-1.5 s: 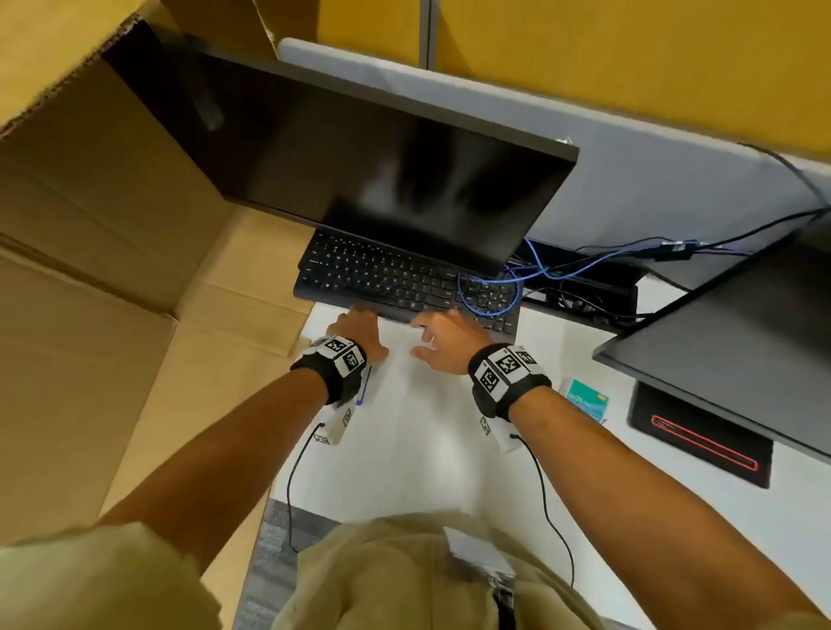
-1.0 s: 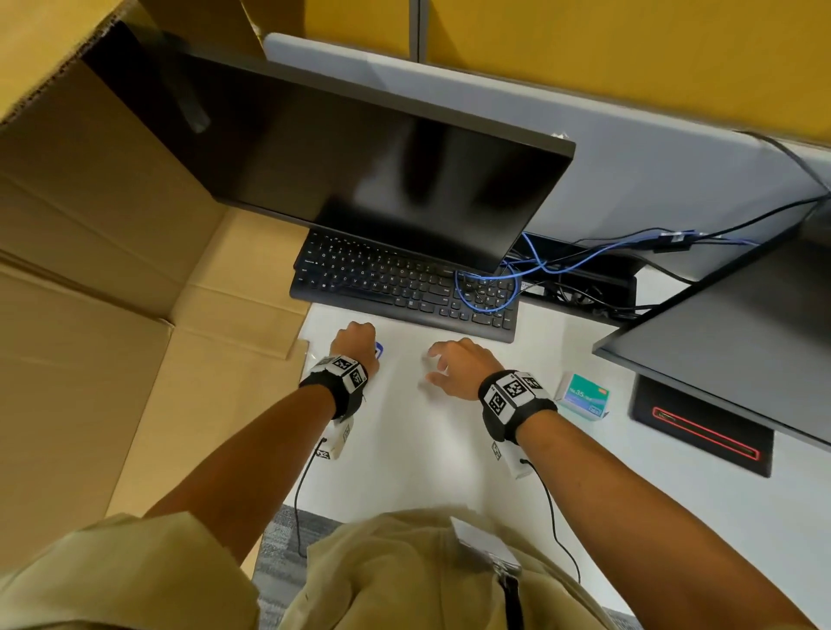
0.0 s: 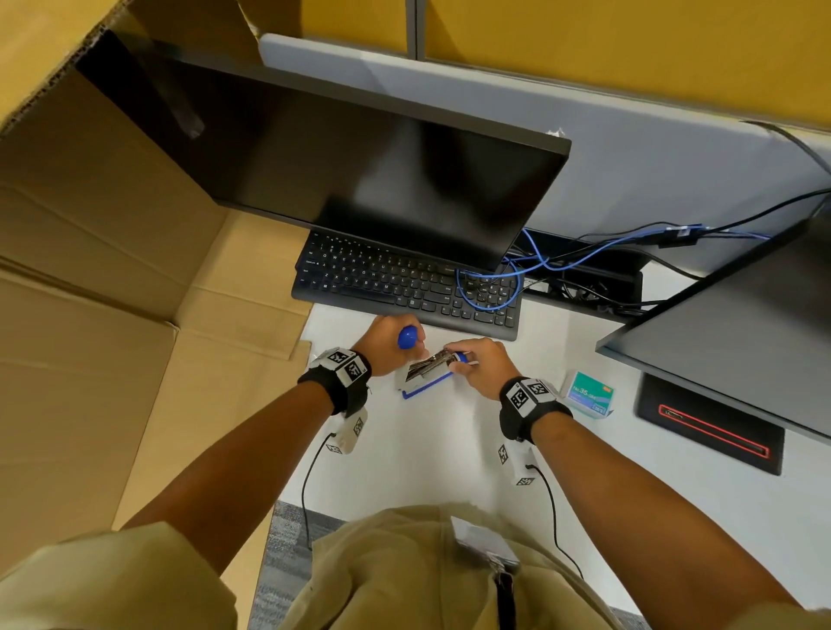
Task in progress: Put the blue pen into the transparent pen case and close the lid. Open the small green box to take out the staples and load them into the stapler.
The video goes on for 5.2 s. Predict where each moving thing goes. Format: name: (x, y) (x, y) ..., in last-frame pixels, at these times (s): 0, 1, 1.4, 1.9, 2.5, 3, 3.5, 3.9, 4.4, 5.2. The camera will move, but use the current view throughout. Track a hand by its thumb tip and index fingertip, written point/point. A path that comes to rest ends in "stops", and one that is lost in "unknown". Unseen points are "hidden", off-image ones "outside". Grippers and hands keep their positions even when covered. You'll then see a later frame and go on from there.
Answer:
blue stapler: (423, 369) (409, 364) (413, 365) (414, 366) (412, 361) stops
small green staple box: (590, 394) (590, 394) (590, 394) (572, 392) (553, 390) (513, 380) (507, 386) (503, 384) (510, 384) (495, 384)
left hand: (425, 353)/(420, 340) (369, 372)/(368, 364) (380, 378)/(377, 349) (432, 375)/(434, 350) (426, 365)/(428, 356) (500, 408)/(510, 355) (482, 400)/(482, 357) (493, 381)/(504, 362) (498, 370)/(499, 354) (482, 362)/(489, 362)
right hand: (452, 364)/(445, 349) (467, 372)/(466, 361) (471, 381)/(478, 357) (528, 391)/(556, 356) (542, 408)/(555, 372) (512, 398)/(512, 349) (506, 386)/(510, 367) (502, 406)/(497, 390) (512, 396)/(507, 394) (508, 382)/(511, 382)

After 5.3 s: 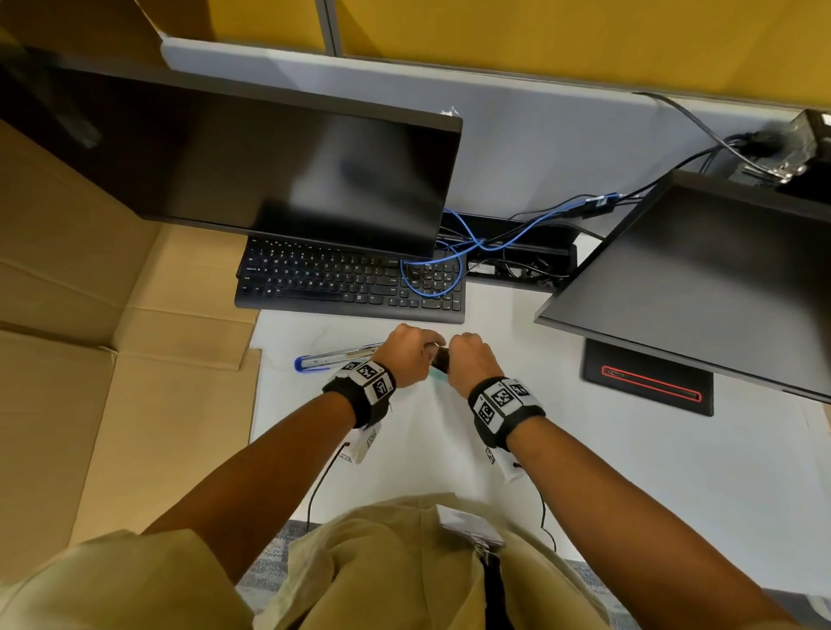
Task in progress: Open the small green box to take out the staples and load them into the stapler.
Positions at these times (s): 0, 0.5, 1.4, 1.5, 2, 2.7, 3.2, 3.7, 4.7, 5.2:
small green staple box: (440, 364) (438, 364) (453, 365) (452, 366) (460, 371) (460, 371) (460, 371) (460, 371) (461, 359) (466, 350)
strip of metal staples: hidden hidden (459, 362) (456, 362) (459, 355) (457, 359) (457, 357) (456, 351) (440, 345) (403, 359)
left hand: (428, 349)/(441, 349) (442, 375)/(439, 364) (447, 362)/(445, 346) (448, 361)/(447, 347) (453, 358)/(453, 350) (460, 366)/(457, 361) (453, 357)/(452, 357) (456, 349)/(454, 349) (443, 344)/(443, 348) (406, 357)/(402, 353)
right hand: (453, 361)/(454, 355) (442, 361)/(447, 360) (466, 369)/(464, 365) (464, 367)/(464, 364) (469, 356)/(464, 357) (462, 363)/(462, 356) (462, 364)/(464, 359) (460, 359)/(460, 350) (468, 370)/(465, 345) (424, 348)/(430, 332)

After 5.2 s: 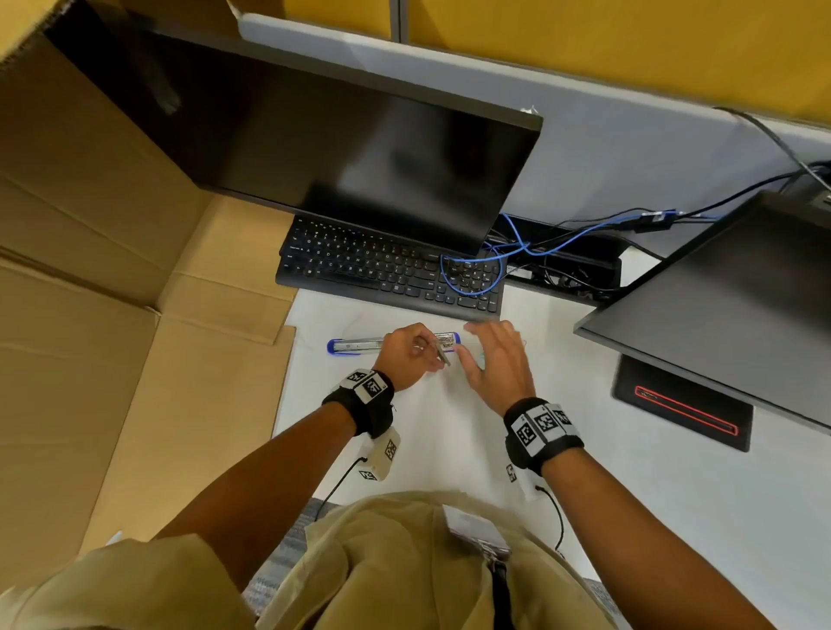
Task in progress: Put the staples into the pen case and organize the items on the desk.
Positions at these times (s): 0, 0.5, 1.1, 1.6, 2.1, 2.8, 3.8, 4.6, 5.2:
blue stapler: (387, 346) (387, 346) (387, 346) (387, 346) (392, 344) (387, 352) (425, 362) (405, 348) (376, 324)
strip of metal staples: (436, 353) (429, 348) (431, 338) (433, 337) (428, 336) hidden hidden hidden hidden
left hand: (440, 352)/(436, 348) (423, 350)/(424, 346) (423, 340)/(424, 335) (423, 338)/(424, 333) (415, 341)/(414, 340) (359, 360)/(361, 337) (415, 361)/(428, 352) (394, 349)/(404, 341) (364, 328)/(374, 319)
right hand: (460, 345)/(467, 330) (453, 362)/(442, 357) (452, 341)/(439, 336) (451, 342)/(442, 335) (441, 352)/(421, 344) (446, 360)/(425, 353) (448, 382)/(450, 363) (512, 364)/(496, 332) (526, 371)/(511, 340)

